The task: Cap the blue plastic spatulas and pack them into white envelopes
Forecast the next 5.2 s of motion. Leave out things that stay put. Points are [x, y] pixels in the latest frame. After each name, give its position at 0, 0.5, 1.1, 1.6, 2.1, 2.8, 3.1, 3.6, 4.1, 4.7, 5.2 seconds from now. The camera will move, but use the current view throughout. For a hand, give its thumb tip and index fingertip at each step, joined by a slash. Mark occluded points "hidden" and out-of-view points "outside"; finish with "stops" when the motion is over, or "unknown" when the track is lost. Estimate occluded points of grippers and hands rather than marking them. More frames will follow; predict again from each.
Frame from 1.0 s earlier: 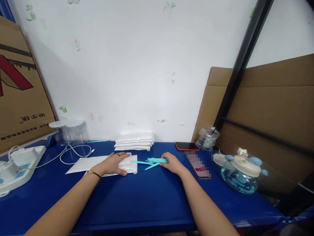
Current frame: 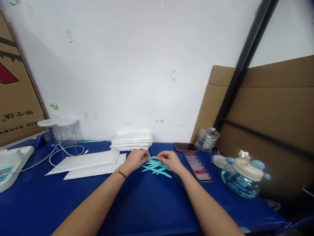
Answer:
bunch of blue plastic spatulas: [156, 167] [156, 167] [137, 178] [145, 175] stops
left hand: [149, 159]/[149, 159] [146, 155]/[148, 156] [142, 159]/[148, 159] [147, 159]/[150, 158] [150, 166]/[146, 168] [148, 160]/[147, 162] [143, 159]/[143, 162] [143, 160]/[147, 159] [145, 171]/[143, 169] [141, 159]/[141, 161] [147, 170]/[145, 169]
right hand: [158, 158]/[157, 158] [167, 153]/[165, 153] [145, 184]/[142, 168] [163, 160]/[161, 160] [159, 168]/[160, 168] [161, 158]/[161, 157] [168, 157]/[168, 159] [163, 158]/[158, 155] [155, 167]/[155, 165] [165, 158]/[165, 158] [157, 163]/[155, 162]

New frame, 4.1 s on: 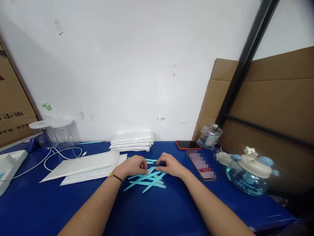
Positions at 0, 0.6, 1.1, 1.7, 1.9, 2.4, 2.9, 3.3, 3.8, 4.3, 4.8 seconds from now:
left hand: [148, 172]/[145, 170] [143, 160]/[143, 161] [150, 171]/[148, 170] [151, 161]/[149, 158] [157, 167]/[155, 167] [146, 159]/[145, 157] [154, 163]/[151, 166] [149, 165]/[148, 162] [145, 160]/[144, 161] [152, 171]/[152, 173] [151, 172]/[149, 165]
right hand: [158, 167]/[157, 165] [167, 157]/[167, 157] [160, 164]/[158, 162] [167, 164]/[168, 161] [165, 169]/[167, 167] [170, 162]/[170, 160] [167, 165]/[170, 163] [161, 170]/[163, 167] [167, 159]/[169, 159] [160, 172]/[161, 172] [169, 157]/[170, 156]

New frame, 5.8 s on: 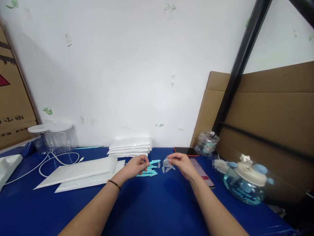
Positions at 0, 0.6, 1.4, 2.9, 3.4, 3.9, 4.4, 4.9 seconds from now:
blue plastic spatula: [152, 163] [151, 162] [155, 172] [149, 186] [149, 186] [149, 186] [149, 186] hidden
left hand: [152, 162]/[148, 165] [150, 163]/[148, 166] [155, 176]/[153, 174] [147, 164]/[147, 168] [146, 164]/[146, 167] [151, 169]/[150, 173] [142, 171]/[143, 168] [142, 169]/[142, 171]
right hand: [169, 160]/[168, 157] [168, 158]/[165, 157] [163, 165]/[161, 168] [166, 161]/[166, 162] [166, 163]/[165, 161] [161, 169]/[160, 168] [163, 165]/[157, 163] [162, 165]/[161, 165]

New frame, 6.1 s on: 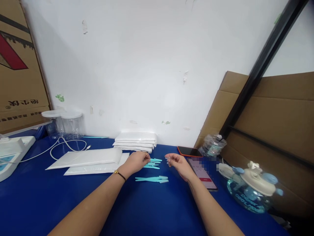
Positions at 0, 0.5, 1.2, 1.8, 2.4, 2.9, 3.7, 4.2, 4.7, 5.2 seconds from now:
left hand: [148, 160]/[149, 162] [149, 160]/[150, 162] [151, 168]/[151, 166] [146, 160]/[146, 164] [150, 161]/[150, 164] [154, 163]/[153, 166] [147, 166]/[147, 167] [150, 163]/[149, 165] [152, 168]/[152, 168] [143, 161]/[143, 162]
right hand: [168, 159]/[166, 157] [167, 161]/[163, 159] [171, 163]/[168, 163] [182, 171]/[180, 169] [171, 161]/[170, 159] [165, 166]/[166, 163] [175, 165]/[174, 166] [167, 165]/[164, 165] [169, 166]/[166, 166] [180, 161]/[176, 158]

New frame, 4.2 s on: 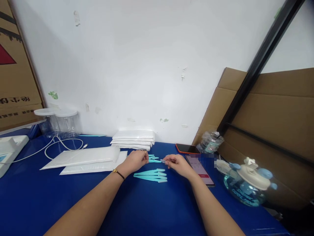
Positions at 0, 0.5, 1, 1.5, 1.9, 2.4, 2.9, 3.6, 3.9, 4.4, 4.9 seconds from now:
left hand: [148, 161]/[147, 162] [150, 166]/[150, 165] [142, 158]/[141, 160] [148, 158]/[148, 161] [150, 159]/[148, 161] [150, 160]/[149, 163] [153, 162]/[151, 165] [143, 162]/[143, 161] [144, 163]/[143, 165] [149, 158]/[147, 161] [150, 160]/[149, 161]
right hand: [165, 162]/[163, 162] [167, 163]/[164, 163] [178, 158]/[174, 156] [175, 151]/[175, 150] [168, 154]/[168, 154] [167, 156]/[166, 155] [167, 156]/[165, 155] [172, 166]/[171, 165] [168, 160]/[168, 160] [165, 161]/[163, 161] [167, 160]/[165, 160]

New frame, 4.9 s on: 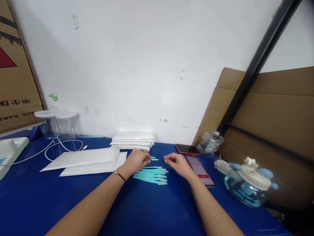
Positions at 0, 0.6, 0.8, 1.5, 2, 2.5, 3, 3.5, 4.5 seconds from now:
bunch of blue plastic spatulas: [152, 176] [152, 176] [152, 176] [152, 176] [152, 176] [152, 176] [152, 173] [153, 174] [151, 168]
left hand: [150, 160]/[149, 162] [146, 159]/[145, 161] [146, 157]/[145, 161] [148, 159]/[149, 159] [142, 158]/[143, 158] [146, 160]/[146, 161] [148, 180]/[151, 160] [149, 177]/[150, 174] [160, 163]/[158, 167]
right hand: [167, 161]/[165, 161] [169, 164]/[168, 163] [168, 165]/[167, 163] [168, 159]/[166, 158] [167, 158]/[165, 161] [163, 161]/[161, 163] [155, 184]/[154, 162] [155, 177]/[154, 174] [145, 150]/[145, 154]

